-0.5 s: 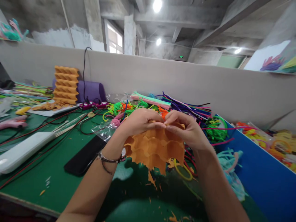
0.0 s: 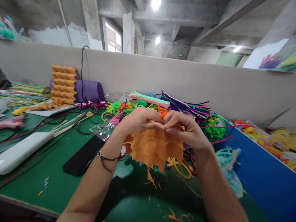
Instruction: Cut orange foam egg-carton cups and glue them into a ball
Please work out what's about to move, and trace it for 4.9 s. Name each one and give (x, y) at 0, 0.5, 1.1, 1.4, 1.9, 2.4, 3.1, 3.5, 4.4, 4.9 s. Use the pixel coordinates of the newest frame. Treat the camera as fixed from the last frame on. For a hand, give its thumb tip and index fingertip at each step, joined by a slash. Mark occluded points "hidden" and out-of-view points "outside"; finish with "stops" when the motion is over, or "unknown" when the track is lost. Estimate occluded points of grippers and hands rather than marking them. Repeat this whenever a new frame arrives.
orange egg-carton piece with torn edges: (153, 145) (146, 154) (150, 148) (149, 147) (152, 151) (152, 154) (153, 153) (146, 145) (144, 147) (146, 138)
left hand: (168, 128)/(161, 130) (163, 127)/(154, 130) (166, 115)/(153, 126) (164, 113)/(146, 125) (168, 116)/(151, 128) (167, 119)/(153, 131) (164, 116)/(150, 128) (158, 111)/(144, 124) (162, 115)/(146, 127) (152, 105)/(143, 120)
right hand: (166, 129)/(168, 132) (162, 130)/(163, 132) (163, 126)/(170, 134) (163, 125)/(170, 136) (167, 128)/(173, 136) (165, 132)/(165, 138) (184, 117)/(187, 131) unknown

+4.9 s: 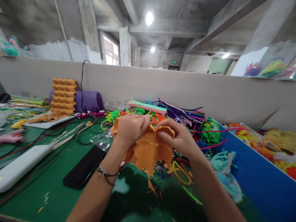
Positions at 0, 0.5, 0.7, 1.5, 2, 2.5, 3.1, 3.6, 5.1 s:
orange egg-carton piece with torn edges: (145, 147) (146, 147) (145, 148) (140, 147) (143, 151) (139, 147) (143, 149) (148, 147) (172, 120)
left hand: (149, 116)/(141, 129) (148, 116)/(144, 127) (150, 117)/(146, 129) (153, 118)/(141, 129) (155, 121)/(145, 133) (149, 116)/(142, 127) (149, 115)/(141, 130) (149, 114)/(143, 129) (105, 140)/(106, 134)
right hand: (159, 133)/(157, 130) (160, 134)/(156, 135) (161, 136)/(157, 137) (158, 140)/(155, 139) (155, 142)/(160, 145) (154, 137)/(157, 140) (158, 140)/(159, 136) (159, 138)/(160, 137) (193, 120)/(191, 116)

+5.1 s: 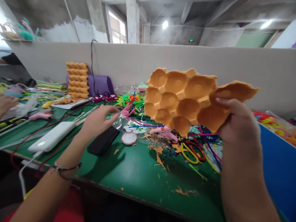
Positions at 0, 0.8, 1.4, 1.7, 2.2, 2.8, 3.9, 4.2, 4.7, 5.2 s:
orange egg-carton piece with torn edges: (187, 100) (194, 95) (182, 105) (187, 104) (185, 110) (159, 129) (156, 129) (154, 129) (156, 128) (168, 87)
left hand: (118, 118)/(119, 113) (117, 132)/(117, 120) (141, 93)/(142, 80) (166, 78)/(164, 62) (173, 86)/(171, 67) (179, 103)/(162, 111) (177, 107)/(166, 115) (175, 106)/(166, 114) (169, 99)/(166, 110) unknown
right hand: (213, 99)/(211, 95) (228, 98)/(232, 91) (210, 101)/(205, 96) (215, 100)/(215, 97) (199, 102)/(199, 98) (178, 116)/(177, 113) (176, 121)/(172, 127) (175, 118)/(169, 120) (165, 143)/(167, 146) (190, 108)/(197, 114)

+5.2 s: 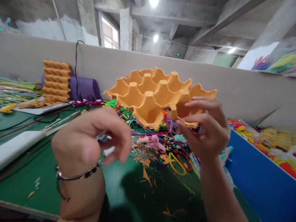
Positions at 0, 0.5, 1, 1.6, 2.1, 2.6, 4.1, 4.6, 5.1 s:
orange egg-carton piece with torn edges: (155, 97) (152, 85) (158, 92) (159, 95) (156, 88) (157, 90) (154, 91) (166, 94) (161, 95)
right hand: (177, 120)/(183, 127) (177, 115)/(178, 114) (173, 111)/(175, 113) (178, 109)/(178, 117) (175, 109)/(175, 117) (173, 110)/(174, 119) unknown

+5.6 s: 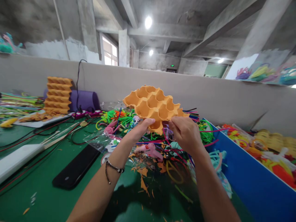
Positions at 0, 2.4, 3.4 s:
left hand: (156, 119)/(163, 115) (168, 124)/(171, 120) (168, 132)/(170, 133)
right hand: (169, 121)/(172, 131) (173, 123)/(174, 121) (175, 124)/(176, 129)

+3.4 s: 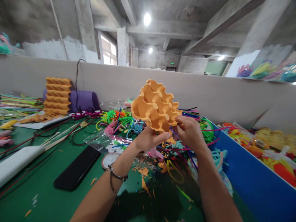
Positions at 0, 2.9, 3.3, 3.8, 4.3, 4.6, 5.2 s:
orange egg-carton piece with torn edges: (155, 107) (157, 107) (153, 106) (144, 106) (155, 99) (148, 107) (147, 109)
left hand: (168, 133)/(170, 134) (151, 112)/(157, 112) (144, 107)/(151, 109) (135, 102)/(148, 111) (145, 111)/(127, 92) (134, 108)/(129, 98) (132, 108)/(128, 104)

